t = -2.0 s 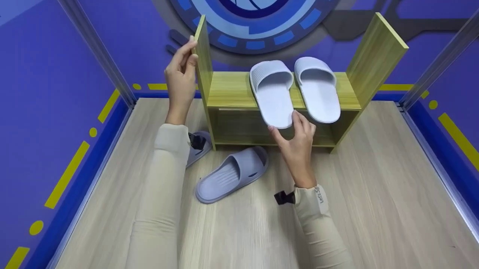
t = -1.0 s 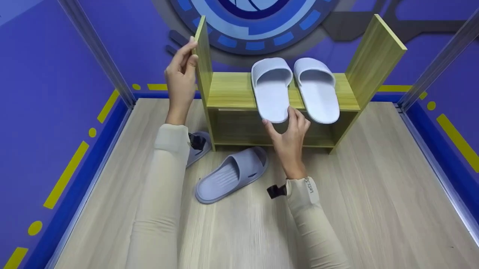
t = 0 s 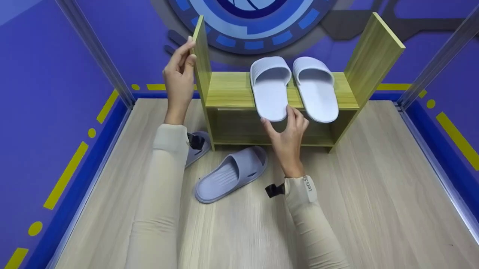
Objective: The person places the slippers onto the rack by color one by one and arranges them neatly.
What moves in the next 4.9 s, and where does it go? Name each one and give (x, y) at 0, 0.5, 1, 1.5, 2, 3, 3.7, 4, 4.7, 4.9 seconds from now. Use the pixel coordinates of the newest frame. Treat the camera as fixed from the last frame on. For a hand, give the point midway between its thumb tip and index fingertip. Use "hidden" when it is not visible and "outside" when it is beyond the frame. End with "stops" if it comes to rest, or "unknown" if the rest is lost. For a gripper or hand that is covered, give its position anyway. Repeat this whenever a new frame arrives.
grey slipper: (190, 151) (190, 151) (190, 151) (190, 151) (190, 151) (190, 151) (190, 151) (190, 151) (190, 151) (178, 160)
left hand: (198, 52) (199, 53) (199, 52) (199, 53) (203, 77) (215, 156) (193, 169) (180, 170) (165, 172) (164, 174)
right hand: (277, 116) (279, 116) (279, 116) (281, 117) (290, 114) (386, 65) (404, 46) (397, 47) stops

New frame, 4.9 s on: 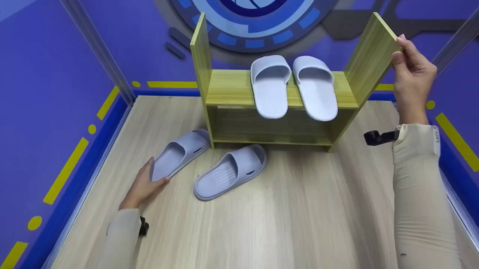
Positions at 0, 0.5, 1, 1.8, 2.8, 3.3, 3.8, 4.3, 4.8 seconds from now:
grey slipper: (177, 156) (180, 157) (180, 159) (183, 165) (207, 160) (222, 155) (231, 148) (239, 143) (244, 142)
left hand: (163, 170) (163, 172) (160, 172) (153, 177) (171, 173) (185, 170) (198, 164) (210, 160) (218, 159)

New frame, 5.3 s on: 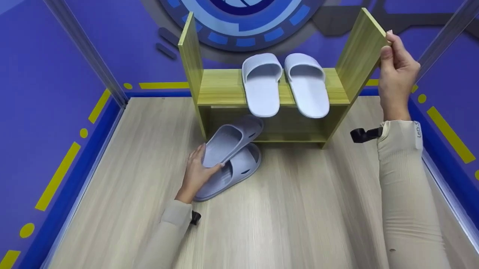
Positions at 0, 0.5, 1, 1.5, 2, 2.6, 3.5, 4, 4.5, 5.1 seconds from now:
grey slipper: (231, 142) (230, 143) (232, 142) (237, 136) (243, 134) (246, 131) (249, 128) stops
left hand: (216, 157) (215, 161) (218, 162) (226, 157) (235, 155) (239, 152) (246, 149) stops

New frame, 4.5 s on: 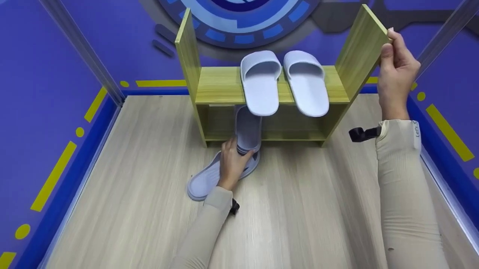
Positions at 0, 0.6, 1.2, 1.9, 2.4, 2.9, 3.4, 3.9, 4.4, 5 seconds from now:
left hand: (249, 146) (247, 146) (248, 145) (247, 146) (244, 149) (234, 161) (216, 177) (210, 182) (205, 187) (205, 187)

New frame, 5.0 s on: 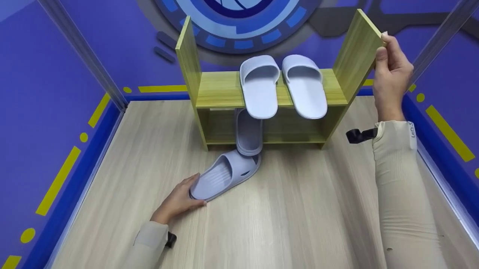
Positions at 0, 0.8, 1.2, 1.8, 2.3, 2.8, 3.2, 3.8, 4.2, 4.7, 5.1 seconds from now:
grey slipper: (226, 174) (232, 180) (239, 180) (248, 179) (254, 178) (259, 176) (261, 177) stops
left hand: (206, 190) (213, 194) (218, 192) (227, 191) (233, 189) (238, 188) (240, 187) (241, 187) stops

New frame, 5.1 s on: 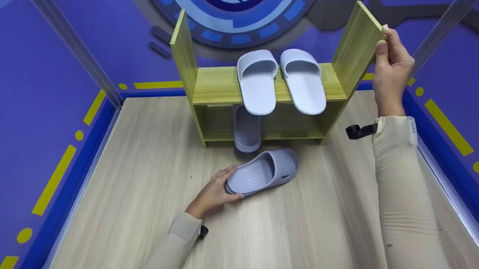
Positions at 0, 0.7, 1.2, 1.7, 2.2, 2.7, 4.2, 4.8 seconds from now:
grey slipper: (262, 172) (264, 170) (269, 164) (269, 155) (271, 150) (275, 148) (280, 147) (281, 147)
left hand: (243, 183) (245, 180) (250, 177) (251, 170) (255, 165) (260, 165) (267, 168) (268, 170)

